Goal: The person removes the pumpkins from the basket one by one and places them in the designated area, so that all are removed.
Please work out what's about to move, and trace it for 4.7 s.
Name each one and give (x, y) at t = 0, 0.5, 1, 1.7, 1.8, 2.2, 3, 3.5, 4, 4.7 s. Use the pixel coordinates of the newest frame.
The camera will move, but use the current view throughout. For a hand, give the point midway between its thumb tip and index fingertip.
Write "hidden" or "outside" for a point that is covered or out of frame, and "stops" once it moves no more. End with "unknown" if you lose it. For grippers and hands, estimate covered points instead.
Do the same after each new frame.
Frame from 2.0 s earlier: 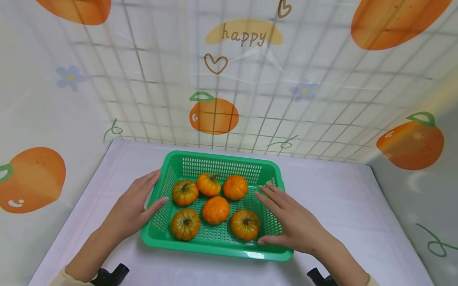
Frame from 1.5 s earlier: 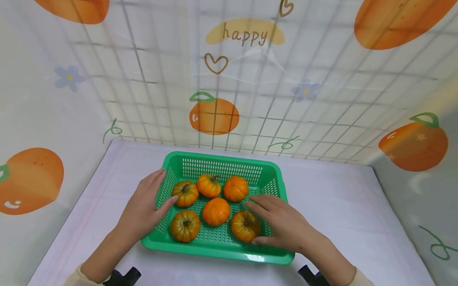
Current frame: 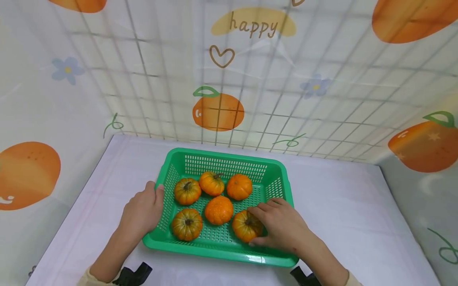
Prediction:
small orange pumpkin: (248, 226) (246, 221) (245, 216) (256, 203) (260, 201) (277, 199) (312, 193) (310, 197) (307, 202) (306, 203)
right hand: (263, 223) (262, 218) (261, 213) (271, 201) (276, 199) (294, 198) (328, 193) (325, 197) (322, 202) (320, 203)

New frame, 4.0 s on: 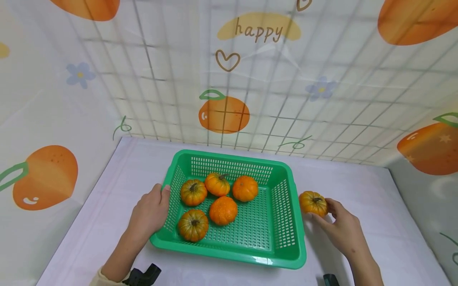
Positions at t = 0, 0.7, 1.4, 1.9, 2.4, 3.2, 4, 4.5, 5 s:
right hand: (329, 204) (327, 206) (326, 204) (331, 204) (317, 197) (270, 188) (236, 192) (232, 187) (231, 184)

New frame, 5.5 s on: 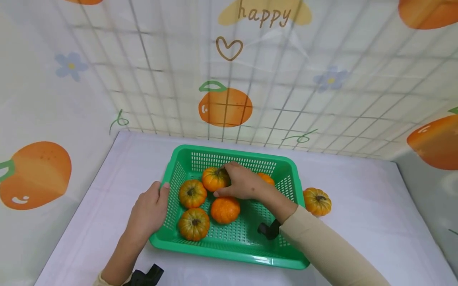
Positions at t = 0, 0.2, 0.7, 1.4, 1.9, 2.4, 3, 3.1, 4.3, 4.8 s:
small orange pumpkin: (215, 180) (214, 179) (211, 178) (213, 174) (232, 174) (262, 186) (289, 205) (295, 207) (340, 224) (325, 228)
right hand: (233, 180) (231, 179) (228, 176) (229, 171) (247, 172) (278, 182) (303, 202) (307, 205) (352, 220) (336, 224)

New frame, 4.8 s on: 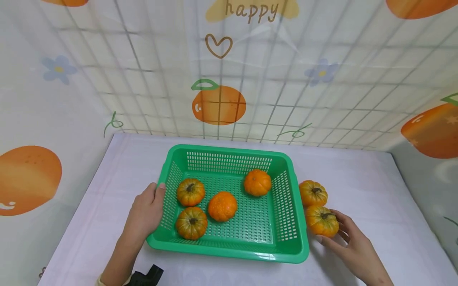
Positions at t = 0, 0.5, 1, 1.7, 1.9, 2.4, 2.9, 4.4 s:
right hand: (333, 217) (329, 210) (330, 210) (341, 207) (336, 203) (303, 190) (283, 185) (272, 184)

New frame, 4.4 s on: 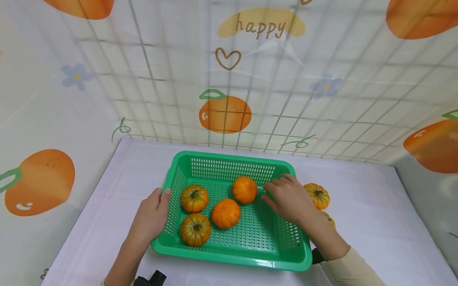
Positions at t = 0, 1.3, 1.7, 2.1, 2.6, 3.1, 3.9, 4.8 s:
small orange pumpkin: (245, 190) (252, 194) (249, 197) (251, 196) (253, 195) (251, 191) (261, 193) (271, 203)
right hand: (275, 192) (260, 196) (258, 197) (258, 197) (262, 194) (262, 188) (274, 189) (285, 199)

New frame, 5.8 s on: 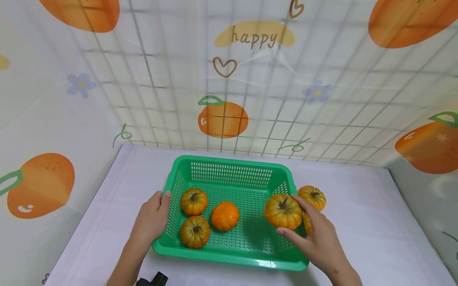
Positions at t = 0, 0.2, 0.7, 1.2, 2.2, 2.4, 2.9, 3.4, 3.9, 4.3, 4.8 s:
small orange pumpkin: (283, 212) (288, 213) (300, 216) (314, 218) (327, 220) (331, 220) (345, 220) (347, 223) (336, 226) (331, 226) (331, 226)
right hand: (296, 208) (301, 209) (313, 210) (326, 211) (340, 215) (343, 216) (359, 216) (361, 218) (350, 221) stops

